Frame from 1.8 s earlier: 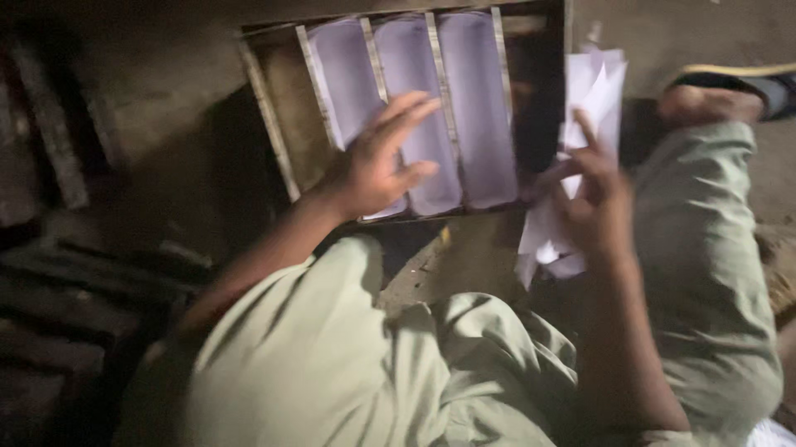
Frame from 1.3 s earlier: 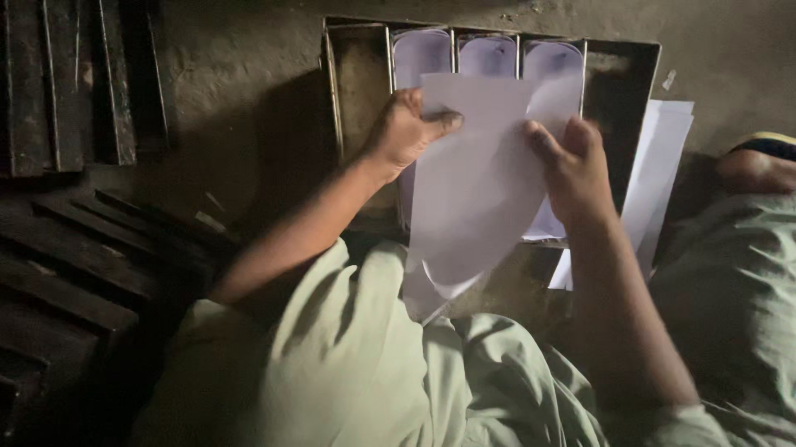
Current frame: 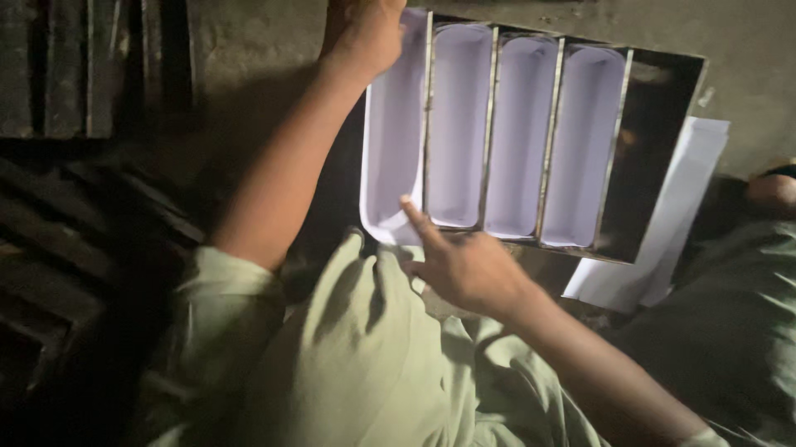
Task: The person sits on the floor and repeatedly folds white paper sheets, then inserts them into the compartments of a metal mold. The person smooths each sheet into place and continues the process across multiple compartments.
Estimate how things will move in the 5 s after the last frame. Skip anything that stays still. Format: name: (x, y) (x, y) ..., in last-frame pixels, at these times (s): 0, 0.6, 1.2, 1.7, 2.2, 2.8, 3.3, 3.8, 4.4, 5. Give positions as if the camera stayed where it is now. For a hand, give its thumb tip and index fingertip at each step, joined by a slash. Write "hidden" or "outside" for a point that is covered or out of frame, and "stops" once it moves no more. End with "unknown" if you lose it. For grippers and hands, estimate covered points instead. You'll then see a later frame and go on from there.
white paper sheet: (396, 137) (395, 115) (398, 104) (401, 106) (404, 151) (403, 119) (391, 118) (391, 118) hidden hidden
metal compartment mold: hidden hidden hidden hidden hidden hidden outside outside (342, 149) (516, 149)
right hand: (418, 265)/(416, 197) (423, 225)/(415, 215) (407, 235)/(399, 206) (398, 241)/(407, 216) (391, 246)/(385, 203) (489, 242)/(486, 204) unknown

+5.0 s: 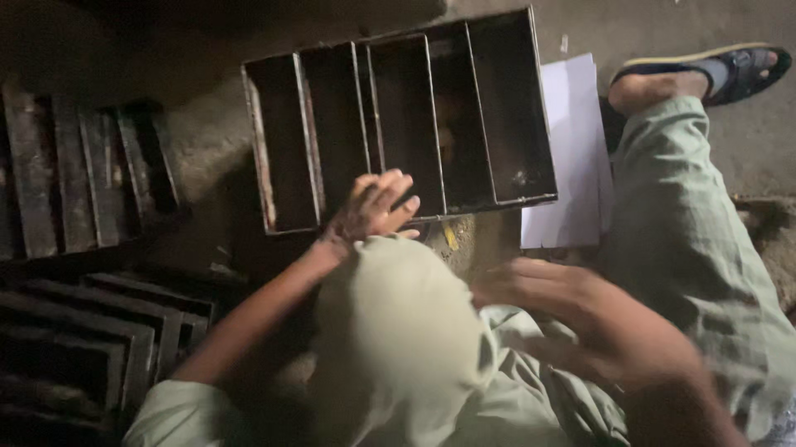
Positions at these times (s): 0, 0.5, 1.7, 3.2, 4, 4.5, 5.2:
metal compartment mold: (400, 124) (387, 144) (398, 115) stops
white paper sheet: hidden (567, 142) (577, 140) (466, 207) (461, 108) (463, 114) (467, 138)
left hand: (417, 228)/(407, 201) (288, 173)/(239, 145) (484, 155)/(484, 135) (492, 90)/(507, 88) (431, 188)/(457, 167) (474, 199)/(453, 199) (468, 92)/(468, 48)
right hand: (525, 366)/(489, 324) (569, 191)/(568, 179) (595, 169)/(599, 174) (528, 159)/(543, 104) (536, 218)/(485, 184) (483, 231)/(477, 205) (462, 244)/(461, 209)

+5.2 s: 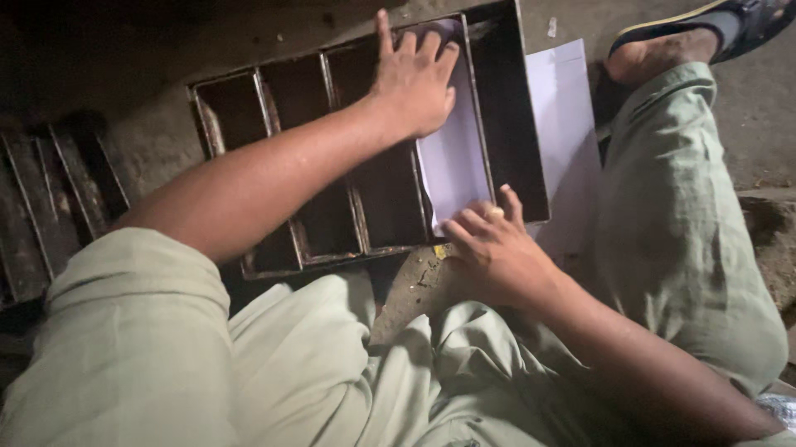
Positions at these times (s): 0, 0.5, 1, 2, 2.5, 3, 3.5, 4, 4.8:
white paper sheet: (451, 149) (445, 128) (448, 135) (438, 122) stops
white paper sheet: hidden hidden hidden (540, 141) (458, 215) (448, 220) (397, 177) (384, 163) (359, 147)
left hand: (450, 94)/(447, 43) (437, 219)/(424, 196) (445, 253)/(423, 233) (499, 165)/(499, 121) (450, 144)/(449, 145) (469, 123)/(485, 103) (346, 38)/(356, 42) (362, 77)/(372, 42) (399, 239)/(382, 237)
right hand: (452, 265)/(448, 227) outside (515, 221)/(516, 223) (534, 190)/(538, 186) (533, 157)/(539, 136) (523, 148)/(508, 134) (462, 233)/(476, 160) (454, 250)/(438, 205) (424, 269)/(421, 244)

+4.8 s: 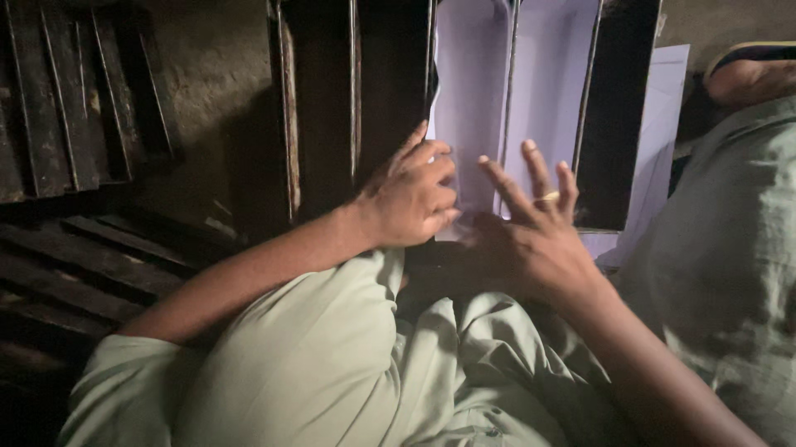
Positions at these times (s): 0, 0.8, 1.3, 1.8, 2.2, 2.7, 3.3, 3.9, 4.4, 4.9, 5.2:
white paper sheet: hidden hidden (635, 163) (528, 116) (473, 163) (442, 186) (403, 134) (405, 102) (412, 122) (403, 101) (392, 103)
left hand: (454, 217)/(435, 211) (443, 133)/(444, 112) (463, 138)/(464, 126) (511, 135)/(508, 122) (457, 100)/(458, 103) (446, 87)/(456, 84) outside (390, 189)/(383, 182) (409, 68)/(417, 51) (395, 120)/(387, 116) (391, 172)/(377, 157)
right hand: (474, 253)/(475, 227) (632, 214)/(663, 176) (607, 229)/(599, 222) (464, 270)/(466, 240) (542, 102)/(527, 98) (492, 105)/(483, 69) (425, 260)/(427, 186) (426, 222)/(409, 201) (392, 243)/(389, 197) (411, 350)/(360, 279) (744, 360)/(698, 290)

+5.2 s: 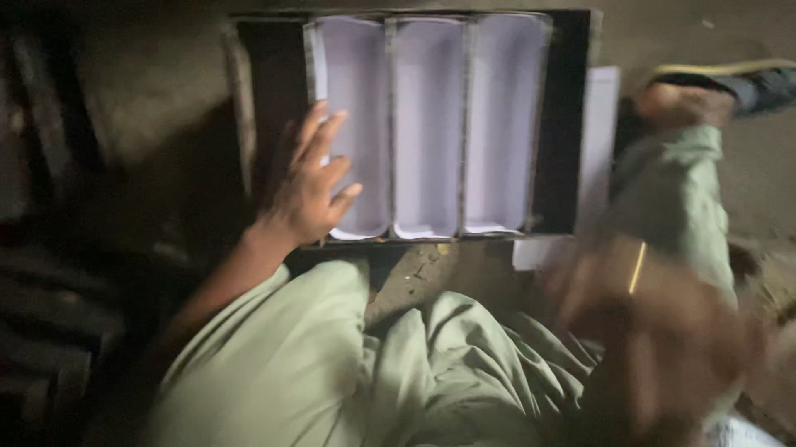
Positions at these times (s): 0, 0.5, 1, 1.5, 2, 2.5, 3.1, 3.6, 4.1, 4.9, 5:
white paper sheet: hidden (592, 153) (589, 154) (481, 151) (401, 174) (384, 211) (295, 159) (280, 139) (294, 112) (275, 137) (275, 137)
left hand: (356, 191)/(341, 176) (364, 185)/(356, 156) (376, 178)/(366, 147) (434, 139)/(436, 96) (375, 92)/(376, 98) (380, 103)/(377, 99) (272, 12)/outside (279, 238)/(280, 235) (304, 146)/(304, 151) (296, 165)/(290, 146) (285, 207)/(276, 187)
right hand: (685, 354)/(644, 296) (534, 230)/(535, 225) (559, 215)/(557, 203) (418, 271)/(411, 251) (466, 115)/(456, 106) (416, 112)/(402, 74) (353, 271)/(349, 191) (344, 246)/(339, 243) (314, 265)/(312, 213) (355, 285)/(324, 249) (383, 272)/(371, 250)

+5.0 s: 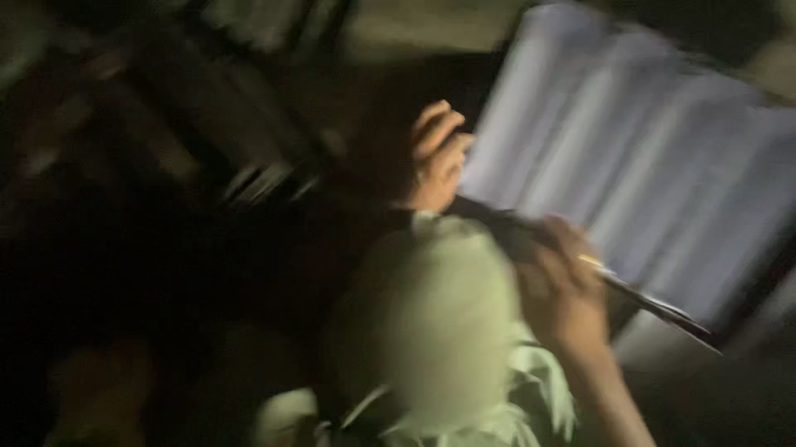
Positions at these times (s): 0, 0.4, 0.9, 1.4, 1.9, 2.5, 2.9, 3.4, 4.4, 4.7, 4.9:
metal compartment mold: hidden (135, 170) (171, 165) (598, 112) (620, 161) (605, 156) (605, 156) (609, 155) (647, 162) stops
white paper sheet: hidden hidden (757, 319) (757, 319) (757, 319) (724, 282) (727, 280) (748, 278) (703, 244) (731, 277) (753, 278)
left hand: (470, 164)/(476, 145) (194, 243)/(159, 235) (207, 227)/(195, 228) (475, 181)/(473, 194) (535, 143)/(537, 143) (396, 91)/(405, 87) (642, 153)/(709, 110) (664, 291)/(695, 253) outside outside outside
right hand: (527, 263)/(534, 239) (614, 287)/(604, 261) (628, 274)/(619, 257) (528, 340)/(528, 313) outside (636, 322)/(654, 308) (644, 318)/(643, 320) (673, 319)/(670, 322) outside outside outside

